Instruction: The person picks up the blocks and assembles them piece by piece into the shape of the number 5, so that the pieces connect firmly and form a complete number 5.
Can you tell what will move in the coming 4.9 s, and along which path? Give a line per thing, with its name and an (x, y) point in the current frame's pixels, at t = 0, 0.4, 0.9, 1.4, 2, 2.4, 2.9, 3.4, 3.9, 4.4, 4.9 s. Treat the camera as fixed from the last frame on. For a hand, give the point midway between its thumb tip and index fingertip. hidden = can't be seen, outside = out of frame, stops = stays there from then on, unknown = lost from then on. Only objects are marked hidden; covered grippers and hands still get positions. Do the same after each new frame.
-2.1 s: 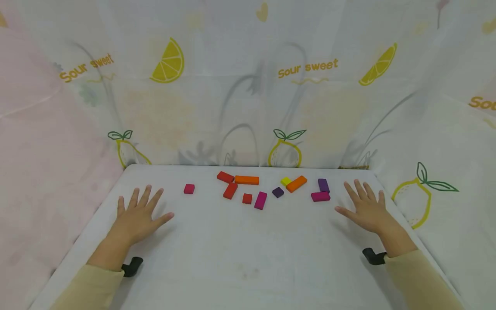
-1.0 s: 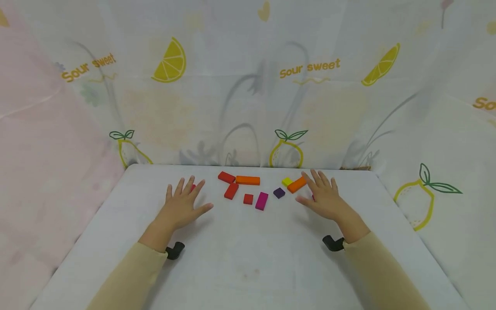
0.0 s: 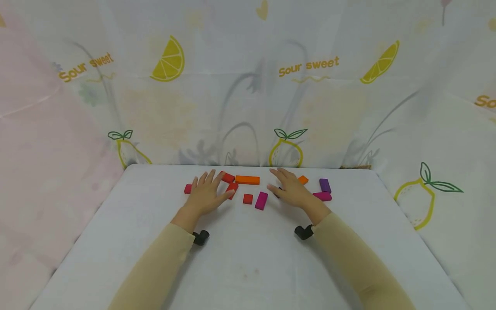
red rectangular block: (227, 177) (227, 177) (227, 177) (227, 176) (228, 176) (230, 178) (237, 182) stops
left hand: (224, 182) (224, 177) (223, 174) (221, 177) (222, 177) (225, 178) (232, 181) (235, 181) stops
right hand: (265, 179) (260, 173) (254, 176) (250, 179) (251, 180) (256, 180) (257, 181) (258, 180) stops

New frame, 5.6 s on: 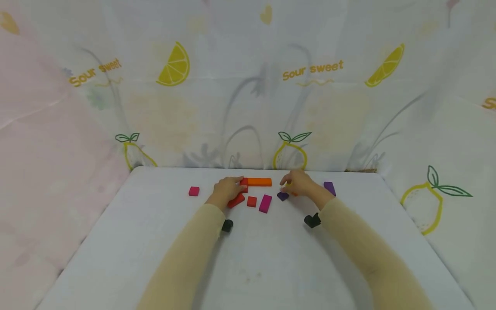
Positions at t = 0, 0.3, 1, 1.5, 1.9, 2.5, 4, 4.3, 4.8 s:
small purple square block: (283, 195) (282, 195) (279, 182) stops
left hand: (240, 183) (240, 183) (240, 183) (240, 183) (240, 183) (241, 182) (236, 184) (233, 190) (230, 200)
right hand: (276, 188) (277, 195) (274, 183) (270, 182) (270, 182) (270, 182) (274, 185) (288, 185) (298, 186)

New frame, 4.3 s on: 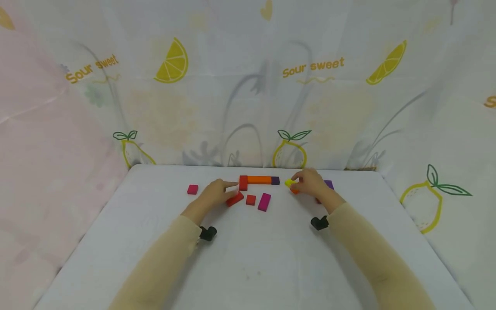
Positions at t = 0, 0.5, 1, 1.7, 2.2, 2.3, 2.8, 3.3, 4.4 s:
long orange block: (297, 189) (301, 185) (299, 187) (283, 191) (276, 193) (275, 193) (275, 194) (272, 194) (265, 195)
left hand: (233, 189) (229, 198) (229, 199) (233, 197) (236, 200) stops
right hand: (287, 184) (298, 185) (297, 188) (280, 192) (273, 194) (273, 195) (277, 194) (274, 195) (270, 195)

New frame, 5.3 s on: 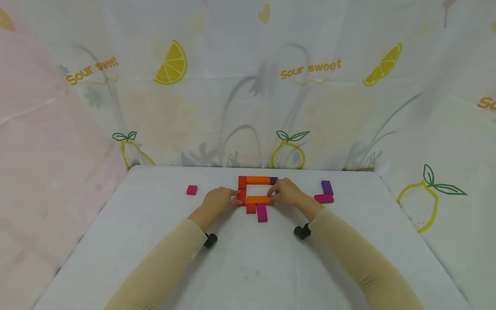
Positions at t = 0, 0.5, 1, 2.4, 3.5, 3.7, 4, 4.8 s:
right hand: (263, 201) (262, 201) (262, 202) (263, 204) (273, 187) (279, 183) (284, 182) (283, 188)

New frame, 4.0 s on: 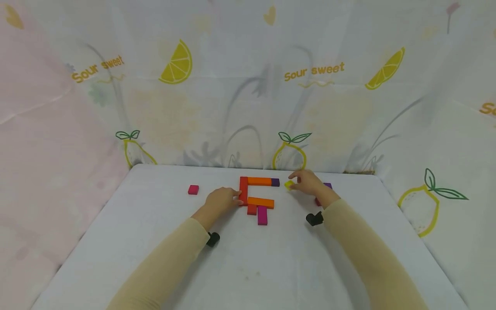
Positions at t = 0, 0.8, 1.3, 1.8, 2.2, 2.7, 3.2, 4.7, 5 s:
small yellow square block: (290, 184) (290, 189) (286, 197) (282, 203) stops
right hand: (285, 184) (285, 190) (281, 198) (276, 204) (274, 206) (274, 206) (275, 205) (324, 201) (325, 202)

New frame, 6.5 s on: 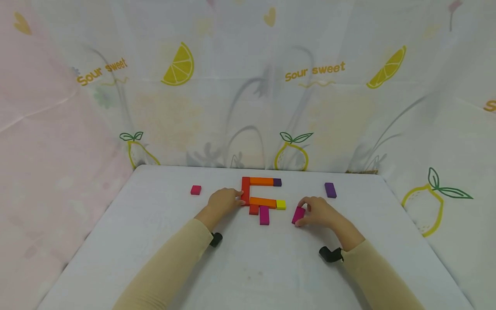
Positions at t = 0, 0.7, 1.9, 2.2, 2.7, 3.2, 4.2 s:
magenta rectangular block: (298, 215) (288, 219) (284, 218) stops
right hand: (293, 217) (282, 222) stops

